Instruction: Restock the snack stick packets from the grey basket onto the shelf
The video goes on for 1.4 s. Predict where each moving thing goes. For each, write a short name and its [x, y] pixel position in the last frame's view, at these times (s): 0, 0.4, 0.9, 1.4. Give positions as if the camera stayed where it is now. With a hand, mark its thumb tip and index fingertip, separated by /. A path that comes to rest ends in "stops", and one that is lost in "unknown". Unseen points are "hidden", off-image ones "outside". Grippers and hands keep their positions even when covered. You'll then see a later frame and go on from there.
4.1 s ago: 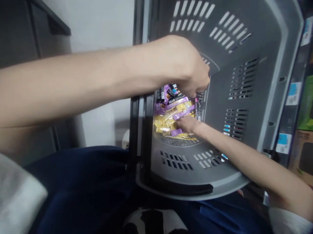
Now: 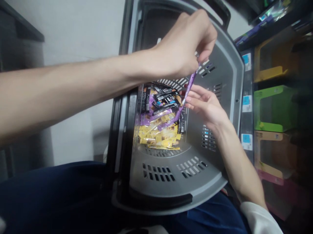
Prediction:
purple snack stick packet: [187, 93] [192, 85] [220, 79] [221, 77]
left hand: [193, 63]/[198, 67] [207, 55]/[217, 46] [201, 73]/[205, 73] [200, 71]/[205, 67]
right hand: [184, 98]/[184, 88] [185, 94]/[190, 88] [211, 82]/[214, 83] [216, 82]/[216, 83]

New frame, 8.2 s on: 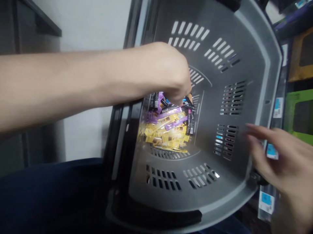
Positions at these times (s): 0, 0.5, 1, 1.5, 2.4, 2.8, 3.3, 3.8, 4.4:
black and magenta stick packet: [191, 120] [189, 116] [190, 117] [227, 86] [238, 83] [234, 82] [231, 80] [231, 80] [238, 84]
left hand: [188, 95]/[181, 88] [179, 106]/[181, 100] [189, 101]/[201, 95] [239, 73]/[243, 54] [231, 78]/[241, 48] [232, 74]/[251, 26] [229, 71]/[256, 15] [232, 70]/[249, 27] [241, 91]/[248, 38]

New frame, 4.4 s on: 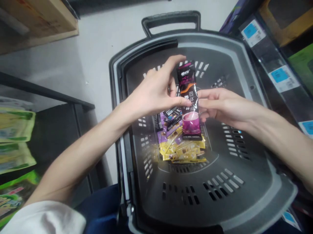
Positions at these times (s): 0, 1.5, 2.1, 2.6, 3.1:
black and magenta stick packet: [189, 100] [210, 71] [211, 74] [211, 79] [215, 71]
left hand: [197, 102]/[188, 61] [184, 71]/[186, 73] [179, 84]/[185, 81] [192, 94]/[188, 82] [185, 102]/[186, 89]
right hand: [188, 105]/[193, 105] [200, 82]/[205, 82] [208, 69]/[208, 75] [206, 87]/[211, 74] [203, 83]/[205, 78]

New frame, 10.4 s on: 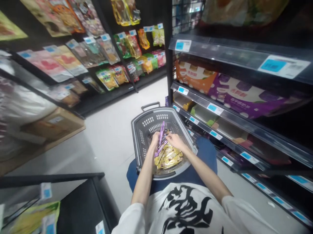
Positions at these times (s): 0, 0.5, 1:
purple snack stick packet: [161, 134] [168, 130] [170, 132]
right hand: [168, 138]/[167, 140] [167, 134]/[166, 133] [167, 136]/[169, 137]

